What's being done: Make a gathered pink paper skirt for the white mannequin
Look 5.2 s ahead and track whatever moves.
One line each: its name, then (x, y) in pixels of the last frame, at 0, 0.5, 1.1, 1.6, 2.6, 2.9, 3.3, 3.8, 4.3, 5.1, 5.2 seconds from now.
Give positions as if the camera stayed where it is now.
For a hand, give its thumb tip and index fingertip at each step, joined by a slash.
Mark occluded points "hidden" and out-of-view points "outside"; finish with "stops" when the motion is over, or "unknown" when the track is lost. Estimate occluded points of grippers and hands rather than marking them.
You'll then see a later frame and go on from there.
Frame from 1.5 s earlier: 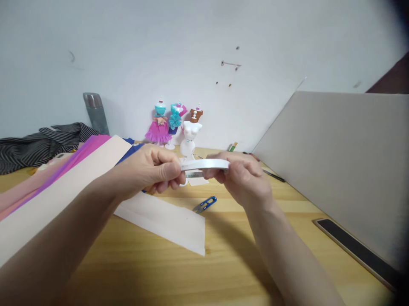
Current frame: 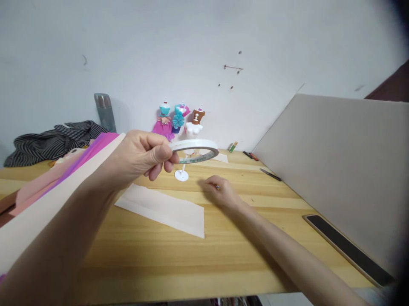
white tape roll: (194, 151) (167, 175) (161, 177) (164, 187) (167, 195) (168, 195) (169, 197) (170, 198) (167, 191) (157, 180) (156, 181)
folded pale pink crepe paper piece: (163, 210) (179, 206) (178, 191) (181, 189) (171, 197) (172, 200) (175, 206) (177, 209) (173, 210) (170, 205) (172, 206)
left hand: (177, 144)/(172, 163) (152, 160)/(160, 184) (154, 184)/(160, 187) (158, 196)/(161, 198) (163, 197)/(163, 199) (164, 199)/(163, 201) (163, 200)/(163, 201) (164, 201)/(163, 203) (158, 191)/(160, 192) (150, 183)/(152, 183) (152, 184)/(153, 183)
right hand: (208, 185)/(202, 186) (199, 203)/(187, 198) (173, 220)/(165, 216) (171, 224)/(166, 215) (169, 228)/(173, 230) (171, 234)/(173, 238) (169, 249)/(158, 243) (169, 252)/(170, 254) (169, 259)/(166, 259) (170, 236)/(164, 239) (170, 237)/(164, 242)

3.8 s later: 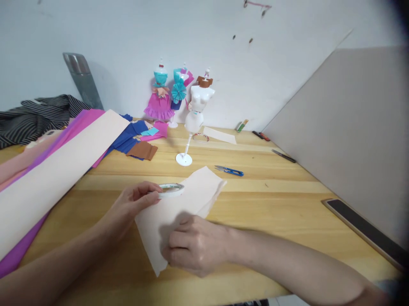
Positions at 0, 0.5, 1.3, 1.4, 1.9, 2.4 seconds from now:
white tape roll: (169, 190) (164, 181) (151, 167) (149, 169) (152, 178) (149, 182)
folded pale pink crepe paper piece: (179, 214) (173, 213) (168, 212) (170, 212) (180, 216) (165, 210)
left hand: (162, 195)/(161, 196) (153, 183)/(156, 183) (140, 171)/(144, 171) (144, 173)/(146, 171) (152, 193)/(155, 190) (152, 193)/(153, 180)
right hand: (170, 256)/(172, 256) (170, 266)/(167, 263) (170, 237)/(163, 240) (171, 238)/(164, 243) (177, 229)/(166, 233) (187, 194)/(186, 197)

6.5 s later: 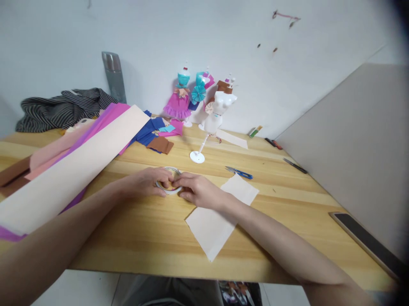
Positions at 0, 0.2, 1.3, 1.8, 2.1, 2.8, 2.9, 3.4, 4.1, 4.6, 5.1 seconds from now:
white tape roll: (169, 181) (172, 181) (182, 182) (182, 179) (182, 179) (174, 167) (170, 159) (175, 166) (177, 173) stops
folded pale pink crepe paper piece: (222, 214) (222, 214) (222, 214) (222, 214) (222, 214) (222, 214) (222, 214) (216, 213) (214, 204) (211, 197) (209, 199)
right hand: (183, 193)/(174, 191) (184, 190)/(180, 192) (193, 183)/(191, 185) (194, 179)/(189, 179) (195, 178)/(189, 176) (198, 177)/(194, 180) (196, 190)/(192, 194) (192, 213)/(194, 214) (187, 188)/(193, 193) (190, 183)/(191, 189) (191, 185)/(192, 192)

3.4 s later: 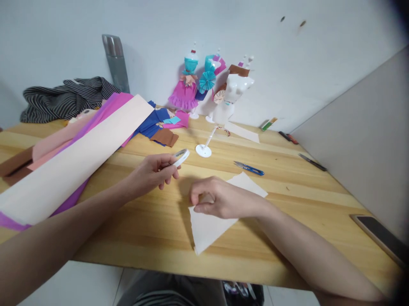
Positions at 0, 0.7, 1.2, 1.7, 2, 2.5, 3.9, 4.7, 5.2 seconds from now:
white tape roll: (178, 159) (180, 167) (182, 169) (181, 171) (180, 171) hidden (182, 174) (186, 174) (186, 172)
folded pale pink crepe paper piece: (222, 211) (221, 201) (218, 194) (216, 196) (213, 196) (215, 201) (211, 200) (215, 207) (212, 201)
left hand: (179, 168)/(179, 172) (177, 177)/(175, 186) (178, 181)/(178, 188) (178, 181)/(176, 189) (180, 184)/(175, 191) unknown
right hand: (195, 209)/(198, 211) (190, 184)/(197, 188) (195, 178)/(195, 185) (195, 180)/(196, 188) (192, 181)/(193, 187) (190, 188)/(191, 193) (187, 188)/(189, 188) (195, 187)/(201, 192) (194, 181)/(199, 185)

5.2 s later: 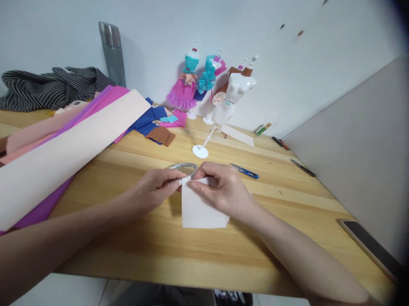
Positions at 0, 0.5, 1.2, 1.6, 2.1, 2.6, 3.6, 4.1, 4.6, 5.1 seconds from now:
white tape roll: (182, 172) (181, 173) (181, 173) (180, 173) (179, 177) (174, 171) (176, 172) (174, 173) (172, 170) (171, 168)
folded pale pink crepe paper piece: (209, 204) (208, 205) (208, 204) (208, 203) (205, 204) (203, 202) (203, 201) (206, 195) stops
left hand: (181, 183)/(189, 186) (181, 184)/(187, 188) (180, 185)/(188, 186) (180, 184)/(188, 187) (179, 186)/(177, 196) (174, 184)/(175, 190) (175, 183)/(174, 190) (170, 181)/(166, 188) (169, 178)/(163, 184) (171, 178)/(168, 186)
right hand: (191, 182)/(196, 187) (190, 184)/(193, 187) (191, 182)/(195, 187) (191, 181)/(195, 188) (187, 186)/(191, 192) (189, 185)/(194, 190) (193, 183)/(192, 180) (170, 209)/(165, 208) (172, 220)/(168, 222) (191, 172)/(198, 179)

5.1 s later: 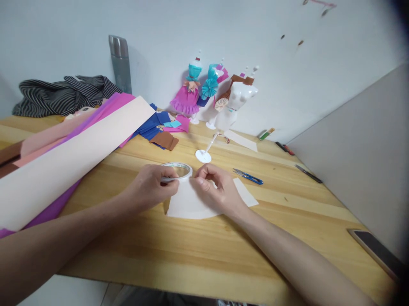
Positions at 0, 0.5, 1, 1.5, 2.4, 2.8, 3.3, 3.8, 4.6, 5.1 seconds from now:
left hand: (175, 183)/(172, 191) (177, 187)/(176, 194) (180, 188)/(177, 198) (180, 189)/(177, 199) (178, 191)/(173, 201) (177, 189)/(173, 198) (175, 187)/(172, 195) (175, 187)/(174, 193) (177, 187)/(174, 196) (177, 189)/(173, 197)
right hand: (195, 177)/(202, 184) (189, 191)/(193, 197) (189, 191)/(194, 197) (191, 191)/(195, 198) (188, 190)/(193, 198) (189, 192)/(191, 195) (190, 194)/(190, 194) (191, 192)/(193, 198) (188, 192)/(189, 197) (189, 190)/(194, 193)

